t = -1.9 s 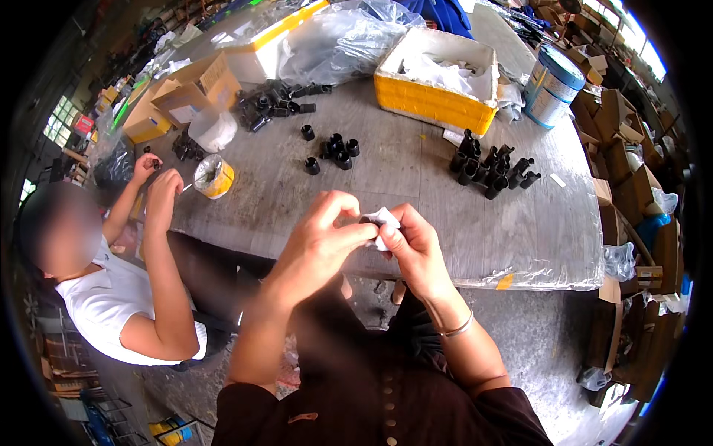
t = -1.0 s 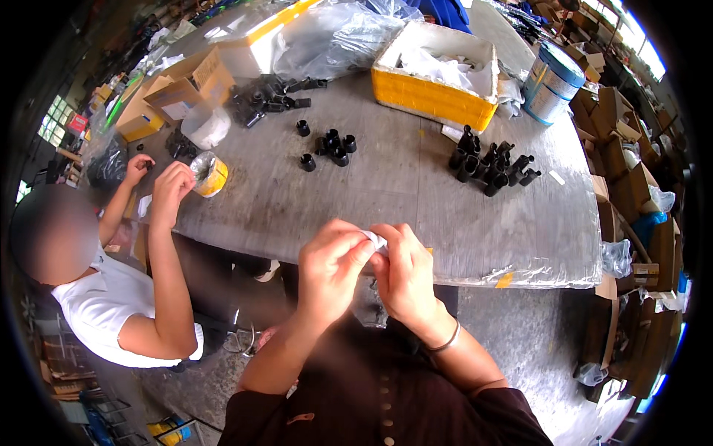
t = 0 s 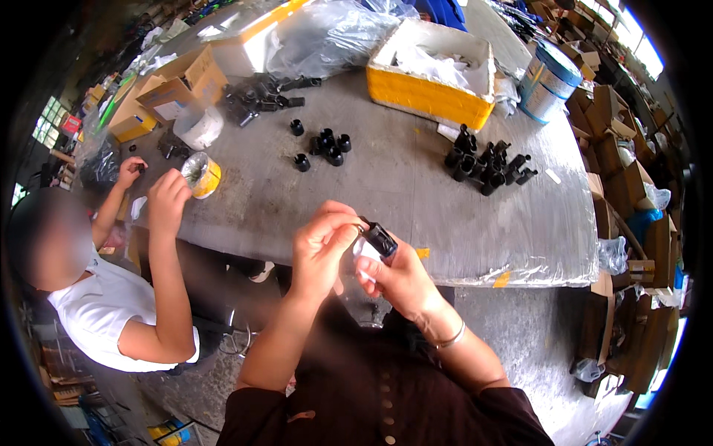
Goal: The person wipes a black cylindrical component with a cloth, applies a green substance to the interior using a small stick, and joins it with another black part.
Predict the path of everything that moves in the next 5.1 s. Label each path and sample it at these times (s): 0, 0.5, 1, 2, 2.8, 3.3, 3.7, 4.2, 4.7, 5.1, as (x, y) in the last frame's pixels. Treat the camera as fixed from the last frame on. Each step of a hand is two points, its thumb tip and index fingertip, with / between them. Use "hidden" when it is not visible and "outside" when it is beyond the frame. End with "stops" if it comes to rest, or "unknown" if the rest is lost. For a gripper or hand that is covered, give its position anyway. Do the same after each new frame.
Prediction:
white wiping cloth: (367, 252) (413, 234) (447, 241) (515, 246) (521, 239) (522, 240) (521, 239) (517, 236) (520, 239) (522, 241)
black cylindrical assembly: (379, 237) (361, 221) (373, 216) (521, 185) stops
left hand: (358, 229)/(360, 225) (347, 205)/(346, 208) (362, 199)/(360, 201) (515, 182)/(524, 181) (383, 232)/(387, 215) (344, 255)/(335, 230) (345, 255)/(338, 231) unknown
right hand: (357, 260)/(362, 251) (402, 245)/(411, 238) (438, 248)/(448, 245) (507, 249)/(519, 250) (515, 239)/(523, 240) (513, 236)/(534, 228) (519, 237)/(531, 232) (524, 238)/(529, 233) (489, 199)/(493, 189) (468, 182)/(470, 174)

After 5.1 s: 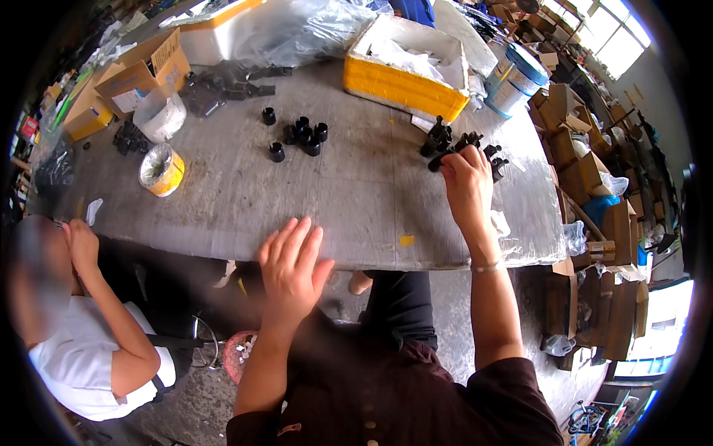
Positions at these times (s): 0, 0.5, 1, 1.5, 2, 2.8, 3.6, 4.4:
white wiping cloth: (500, 224) (500, 224) (500, 224) (500, 224) (500, 224) (500, 224) (481, 221) (379, 231)
black cylindrical assembly: (438, 162) (372, 232) (368, 219) (369, 218) (364, 214) (355, 207) (365, 215) (377, 212)
left hand: (328, 260)/(319, 232) (366, 221)/(377, 200) (348, 216)/(352, 205) (354, 215)/(354, 206) (352, 198)/(350, 198) (350, 191)/(342, 193) (359, 196)/(349, 201) (379, 210)/(369, 213)
right hand: (444, 171)/(447, 164) (383, 233)/(378, 224) (380, 237)/(382, 214) (379, 234)/(382, 211) (384, 224)/(383, 208) (380, 229)/(382, 210) (481, 223)/(483, 218) (382, 214)/(385, 212)

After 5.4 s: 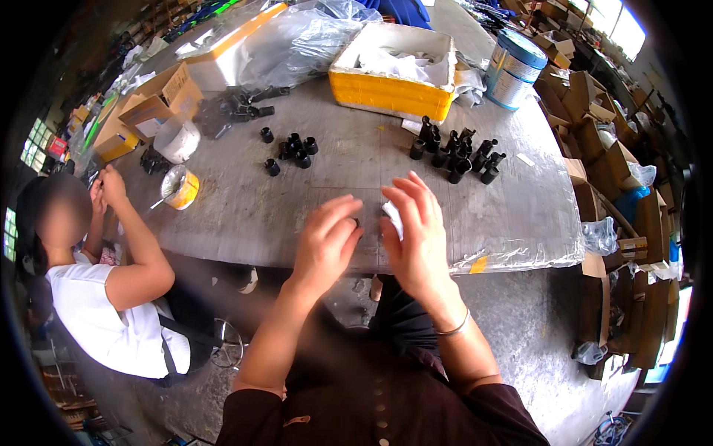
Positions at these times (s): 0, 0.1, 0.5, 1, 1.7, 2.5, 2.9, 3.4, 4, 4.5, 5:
white wiping cloth: (392, 219) (413, 211) (401, 217) stops
black cylindrical assembly: (356, 223) hidden hidden hidden (457, 145) (472, 140) hidden hidden hidden hidden hidden
black cylindrical tube: (265, 111) (265, 111) (265, 111) (265, 111) (265, 111) (265, 111) (265, 111) (265, 111) (265, 111) (274, 114) (232, 168)
left hand: (357, 231)/(354, 227) (362, 239)/(363, 226) (368, 237)/(366, 223) (371, 238)/(368, 227) (447, 135)/(445, 131) (471, 128)/(469, 125) (475, 125)/(478, 115) (390, 219)/(397, 196) (242, 191)/(237, 182) (266, 116)/(269, 103) (238, 175)/(228, 153)
right hand: (390, 223)/(391, 191) (346, 231)/(348, 200) (288, 241)/(320, 242) (295, 242)/(320, 240) (497, 226)/(505, 223) (474, 225)/(483, 229) (471, 220)/(480, 225) (490, 223)/(493, 227) (428, 227)/(431, 220) (412, 243)/(416, 233) (368, 215)/(372, 189)

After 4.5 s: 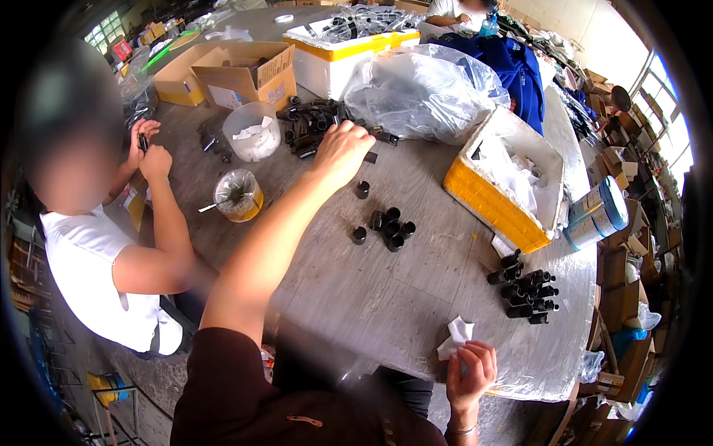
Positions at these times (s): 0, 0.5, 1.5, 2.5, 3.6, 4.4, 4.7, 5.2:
black cylindrical tube: (369, 157) (326, 235) (249, 308) (252, 307) (238, 283) (241, 274) (247, 270) (314, 277)
small green stick: hidden hidden (243, 189) (252, 190) (257, 169) (258, 170) (263, 167) (359, 277)
left hand: (359, 155)/(368, 143) (328, 243)/(327, 217) (251, 325)/(243, 304) (254, 322)/(247, 302) (244, 294)/(238, 279) (242, 282)/(244, 272) (252, 279)/(250, 270) (298, 279)/(310, 268)
right hand: (453, 355)/(461, 352) (441, 339)/(457, 321) (255, 179)/(254, 178) (262, 182)/(269, 179) (267, 167)/(270, 178) (269, 174)/(272, 176) (275, 172)/(279, 175) (376, 284)/(373, 291)

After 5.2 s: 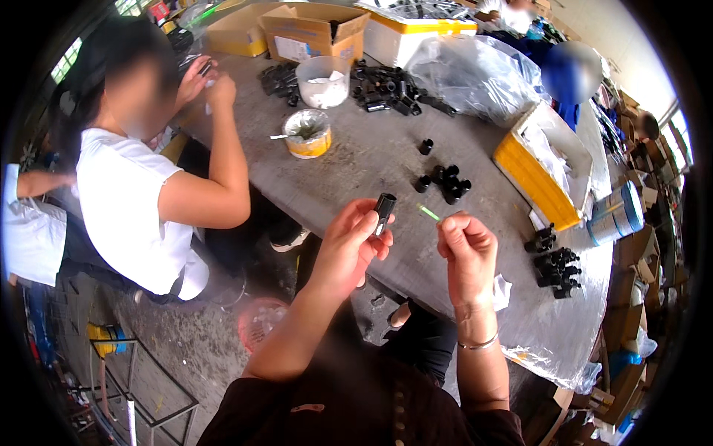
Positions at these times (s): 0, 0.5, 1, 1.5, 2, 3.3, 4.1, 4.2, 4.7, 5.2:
black cylindrical tube: (383, 212) (410, 224) (408, 227) (406, 230) (406, 233) (403, 237) (407, 241) stops
small green stick: (430, 213) (434, 232) (431, 233) (430, 236) (433, 241) (429, 245) stops
left hand: (370, 211)/(379, 204) (406, 232)/(409, 219) (404, 237)/(406, 220) (405, 240)/(406, 226) (396, 233)/(402, 229) (400, 241)/(402, 240) (403, 243)/(416, 257) (398, 240)/(418, 256) (378, 229)/(408, 272) (393, 238)/(411, 263)
right hand: (445, 220)/(441, 228) (449, 242)/(447, 247) (447, 243)/(446, 247) (445, 246)/(444, 250) (448, 251)/(448, 255) (445, 254)/(444, 259) stops

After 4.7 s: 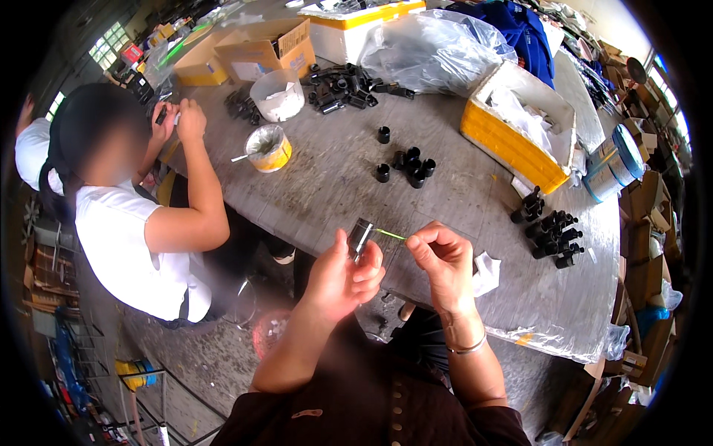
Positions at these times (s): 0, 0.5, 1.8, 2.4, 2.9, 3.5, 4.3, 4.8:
small green stick: (390, 234) (392, 238) (386, 244) (387, 243) (387, 245) stops
left hand: (333, 227)/(372, 265) (349, 233)/(377, 255) (369, 250)/(351, 245) (372, 258)/(362, 251) (349, 244)/(367, 264) (331, 233)/(364, 278) (332, 235)/(362, 278) (332, 236)/(359, 282)
right hand: (409, 242)/(409, 247) (410, 246)/(411, 250) (402, 252)/(404, 254) (403, 252)/(406, 255) (403, 255)/(406, 257) stops

